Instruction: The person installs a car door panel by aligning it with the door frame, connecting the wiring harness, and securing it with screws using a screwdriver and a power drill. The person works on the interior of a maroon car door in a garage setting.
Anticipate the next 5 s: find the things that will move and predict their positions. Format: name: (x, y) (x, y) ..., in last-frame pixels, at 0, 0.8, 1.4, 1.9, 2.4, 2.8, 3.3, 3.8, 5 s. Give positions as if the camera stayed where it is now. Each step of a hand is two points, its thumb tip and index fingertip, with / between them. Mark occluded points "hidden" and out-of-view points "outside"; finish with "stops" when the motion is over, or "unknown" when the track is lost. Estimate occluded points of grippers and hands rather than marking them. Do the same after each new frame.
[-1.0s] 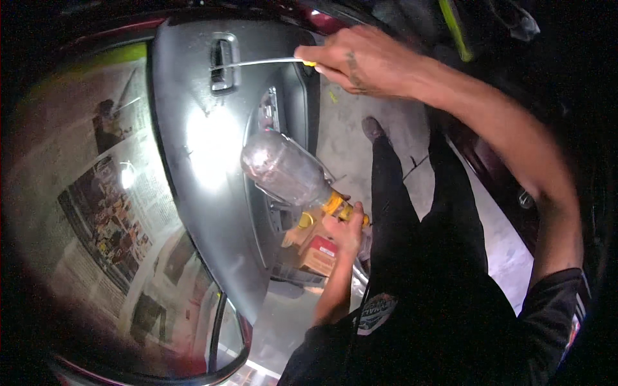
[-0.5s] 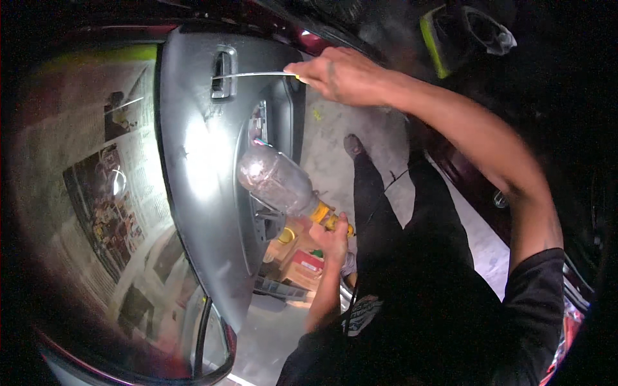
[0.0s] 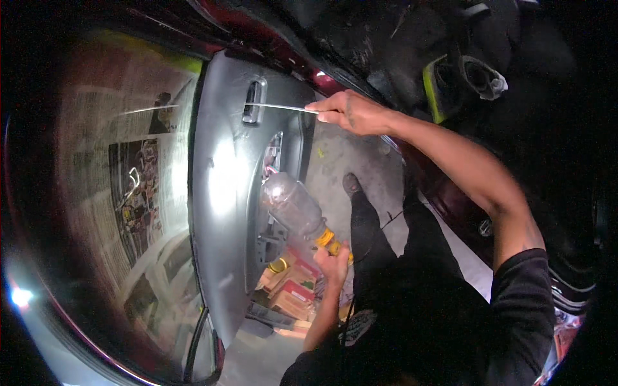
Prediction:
yellow-handled caged work light: (303, 215) (298, 223) (360, 155) (451, 125) (449, 118) (440, 112) (449, 89) (445, 97) (441, 86)
long orange-handled screwdriver: (307, 110) (315, 115) (436, 151) (464, 158) (461, 152) (455, 138) (462, 107) hidden (388, 206)
left hand: (346, 242)/(337, 242) (343, 250)/(332, 246) (374, 195)/(367, 191) (448, 157)/(440, 150) (438, 148)/(439, 152) (382, 185)/(385, 182) (354, 174)/(361, 169) (354, 180)/(365, 171) (371, 188)/(375, 194)
right hand: (322, 116)/(307, 106) (322, 116)/(307, 111) (421, 160)/(423, 157) (447, 173)/(452, 161) (441, 168)/(450, 155) (438, 159)/(450, 149) (451, 120)/(457, 112) (445, 111)/(451, 101) (380, 214)/(379, 200)

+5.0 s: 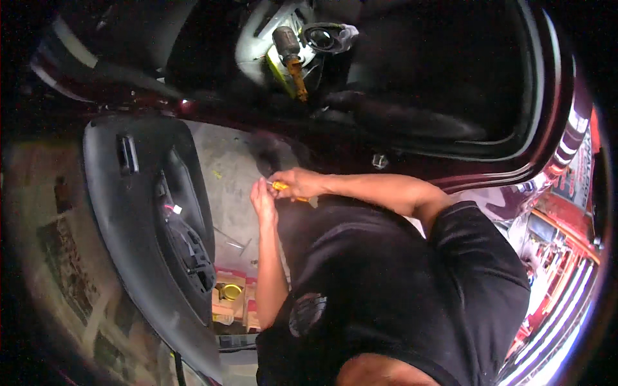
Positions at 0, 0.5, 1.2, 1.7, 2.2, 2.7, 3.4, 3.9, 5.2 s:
long orange-handled screwdriver: (277, 185) (261, 133) (250, 160) (242, 67) (255, 50) (258, 45) (272, 38) stops
black armrest trim with window switch: hidden hidden hidden hidden hidden hidden (264, 100) (244, 195) (235, 204)
left hand: (262, 178)/(269, 182) (264, 136)/(268, 141) (257, 166)/(261, 172) (250, 69)/(250, 77) (261, 49)/(257, 55) (264, 52)/(262, 53) (267, 115)/(265, 110) (262, 228)/(237, 209) (252, 255)/(220, 250)
right hand: (279, 197)/(273, 185) (331, 91)/(332, 89) (336, 76)/(342, 74) (295, 59)/(296, 51) (276, 18)/(277, 9) (301, 45)/(301, 35) (298, 150)/(298, 123) (294, 201)/(260, 194) (242, 215)/(223, 198)

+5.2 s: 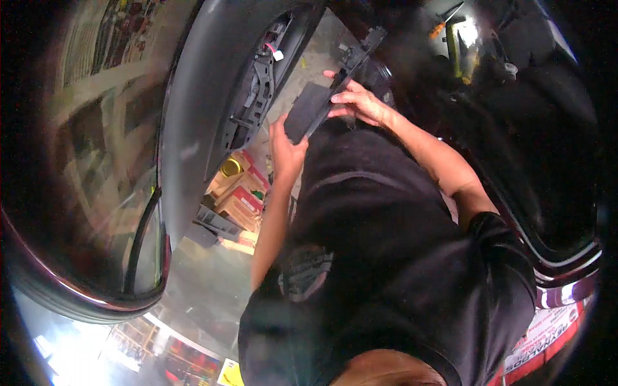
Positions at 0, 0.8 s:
black armrest trim with window switch: (333, 89) (303, 77)
left hand: (307, 138)/(285, 114) (308, 117)/(284, 93)
right hand: (335, 99)/(325, 78) (306, 92)/(293, 86)

